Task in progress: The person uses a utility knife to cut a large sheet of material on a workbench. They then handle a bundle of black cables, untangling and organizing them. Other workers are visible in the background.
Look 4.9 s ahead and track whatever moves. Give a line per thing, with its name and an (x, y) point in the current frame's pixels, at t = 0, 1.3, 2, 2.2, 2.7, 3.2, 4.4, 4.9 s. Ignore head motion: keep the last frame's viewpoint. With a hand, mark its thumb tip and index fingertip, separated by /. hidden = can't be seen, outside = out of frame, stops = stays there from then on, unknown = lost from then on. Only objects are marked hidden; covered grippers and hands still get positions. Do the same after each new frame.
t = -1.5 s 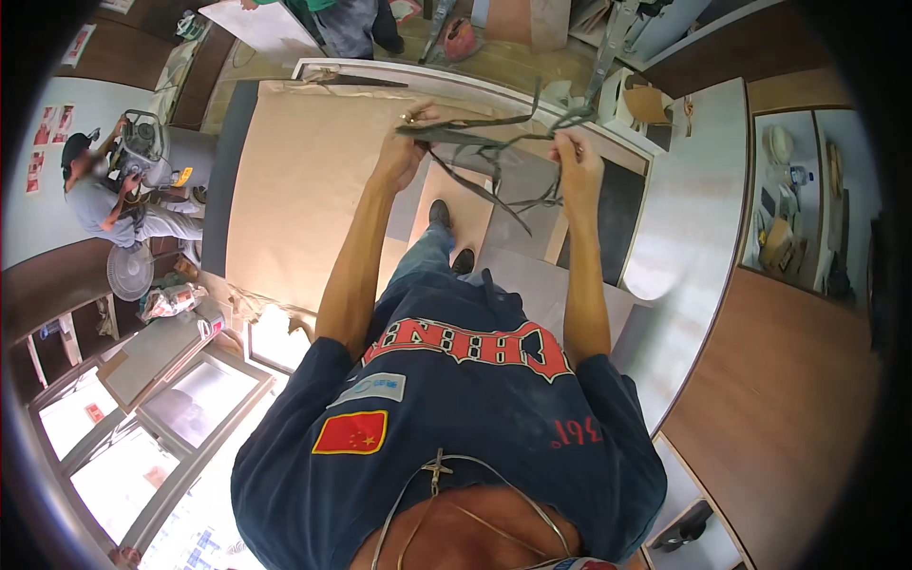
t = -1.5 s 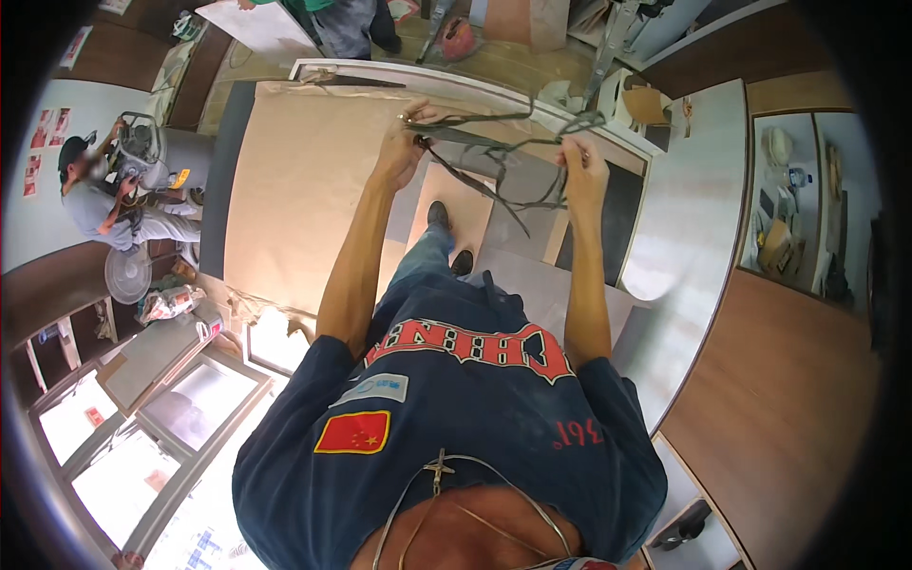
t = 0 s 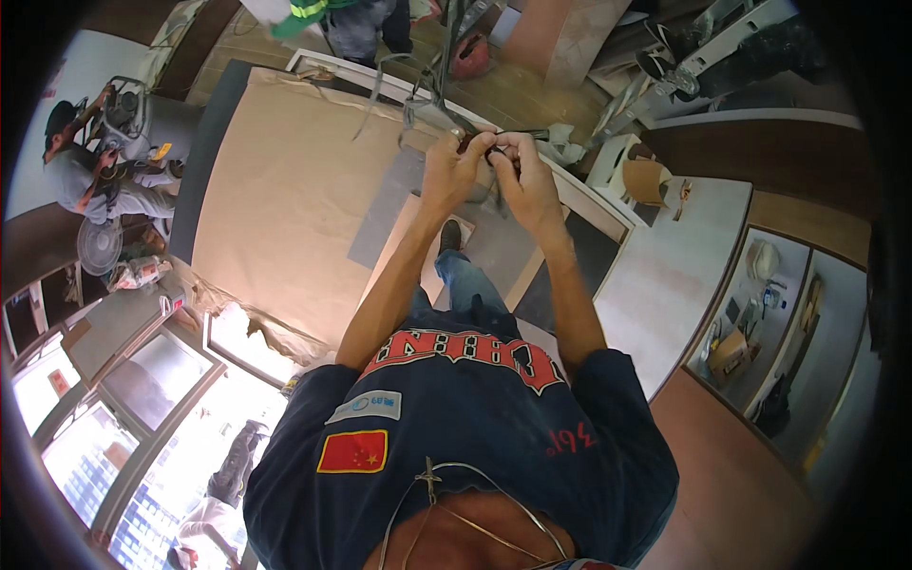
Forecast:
tangled bundle of dark straps: (453, 125) (444, 145) (397, 131) (423, 121) (402, 148) (404, 149) (383, 153) (324, 171)
left hand: (487, 137)/(488, 133) (478, 153)/(466, 129) (416, 156)/(429, 166) (404, 173)/(402, 151) (390, 147)/(392, 133) (384, 147)/(387, 135) (367, 182)/(383, 149) (335, 165)/(325, 166)
right hand: (502, 153)/(501, 144) (500, 144)/(501, 137) (460, 123)/(456, 109) (451, 120)/(447, 112) (439, 146)/(428, 119) (421, 149)/(424, 133) (405, 164)/(405, 159) (370, 181)/(362, 186)

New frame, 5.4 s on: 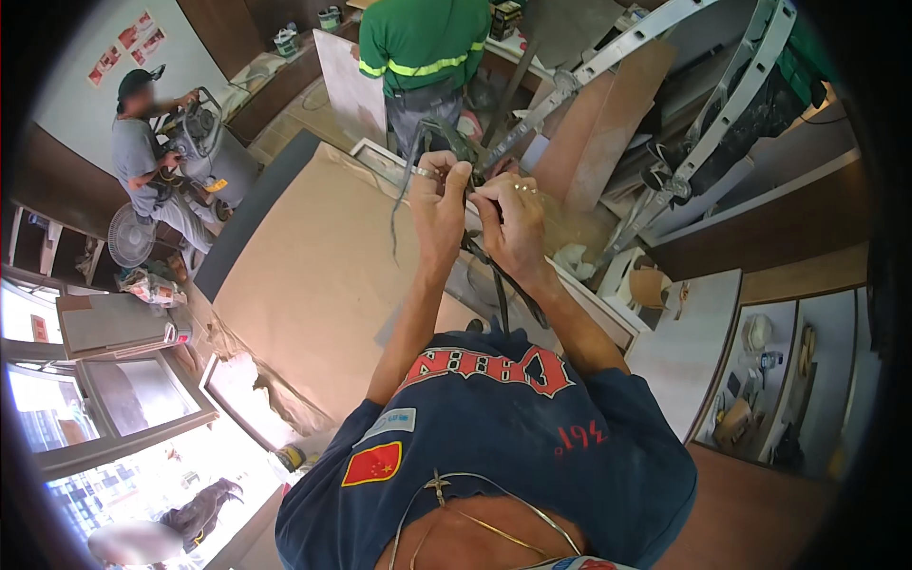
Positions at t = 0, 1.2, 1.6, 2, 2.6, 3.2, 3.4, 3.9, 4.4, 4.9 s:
tangled bundle of dark straps: (469, 182) (469, 191) (511, 183) (516, 191) (514, 214) (519, 221) (520, 221) (507, 212) (521, 202) (520, 202)
left hand: (463, 164)/(459, 164) (494, 212)/(486, 206) (500, 197)/(495, 188) (516, 203)/(514, 206) (507, 211)/(510, 214) (514, 213)/(518, 227) (510, 211)/(524, 225) (492, 193)/(505, 207) (506, 207)/(514, 222) (509, 208)/(510, 206)
right hand: (476, 196)/(483, 195) (527, 187)/(529, 170) (523, 169)/(515, 164) (535, 160)/(523, 167) (532, 153)/(519, 163) (533, 158)/(521, 168) (535, 154)/(521, 164) (514, 197)/(520, 191) (533, 192)/(536, 196) (535, 206)/(535, 201)

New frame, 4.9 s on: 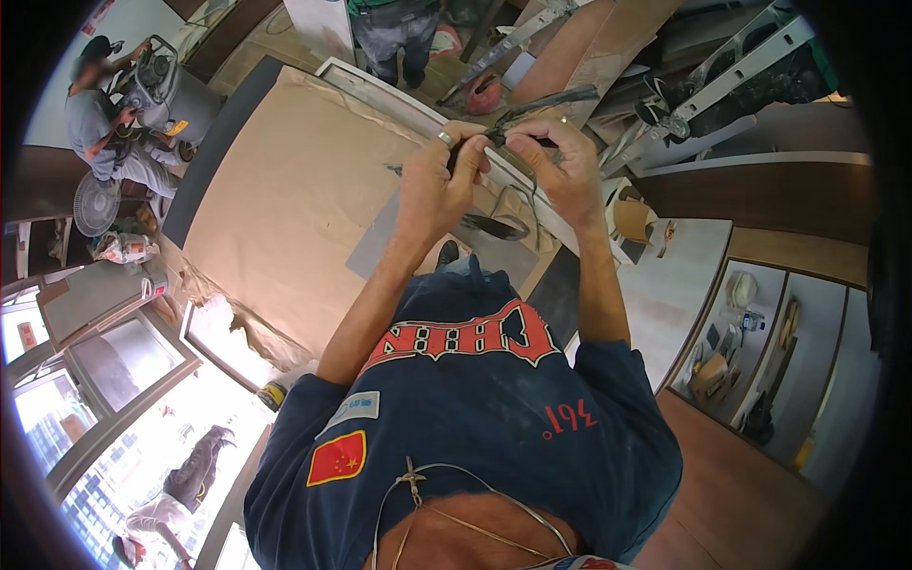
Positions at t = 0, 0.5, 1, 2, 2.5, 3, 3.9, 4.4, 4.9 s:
tangled bundle of dark straps: (497, 134) (493, 154) (497, 130) (448, 123) (494, 106) (566, 125) (481, 184) (470, 114) (488, 130)
left hand: (483, 142)/(485, 139) (474, 169)/(484, 169) (412, 167)/(414, 176) (296, 143)/(291, 146) (515, 166)/(485, 116) (489, 153)/(484, 154) (337, 235)/(346, 234) (350, 168)/(353, 170) (371, 195)/(375, 204)
right hand: (516, 141)/(517, 134) (545, 110)/(544, 104) (565, 105)/(559, 109) (606, 126)/(606, 124) (577, 43)/(566, 26) (799, 71)/(797, 76) (602, 141)/(597, 137) (666, 81)/(662, 85) (607, 82)/(605, 84)

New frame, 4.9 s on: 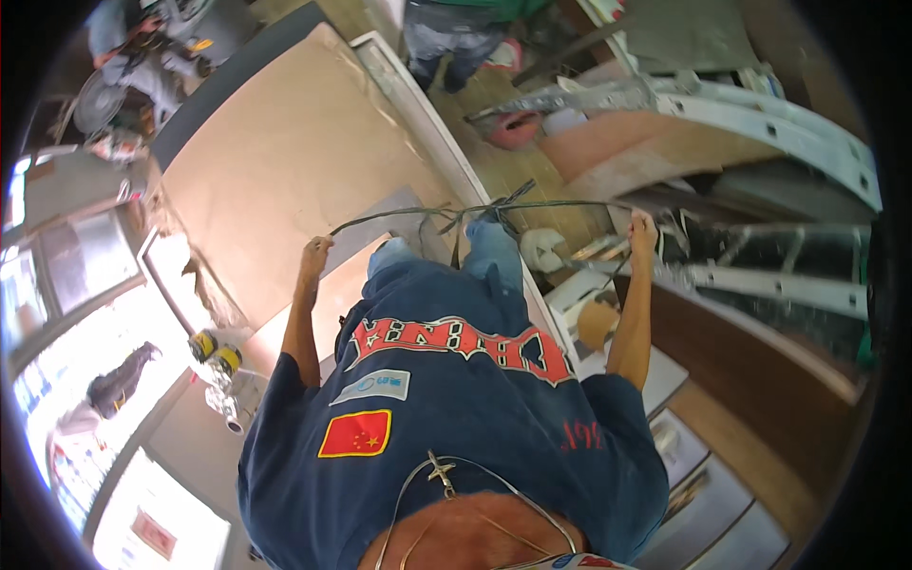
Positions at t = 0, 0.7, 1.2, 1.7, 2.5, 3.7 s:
tangled bundle of dark straps: (477, 209) (481, 120) (461, 104) (423, 129) (505, 263) (503, 289)
single looped dark strap: (425, 231) (425, 231) (425, 231) (425, 231) (425, 231) (440, 271)
left hand: (330, 233)/(332, 241) (453, 189)/(452, 189) (509, 100)/(507, 97) (435, 161)/(428, 163) (538, 283)/(536, 284) (465, 250)/(469, 252)
right hand: (635, 213)/(632, 211) (578, 106)/(574, 99) (510, 87)/(503, 87) (459, 66)/(455, 64) (475, 161)/(470, 160) (426, 253)/(418, 259)

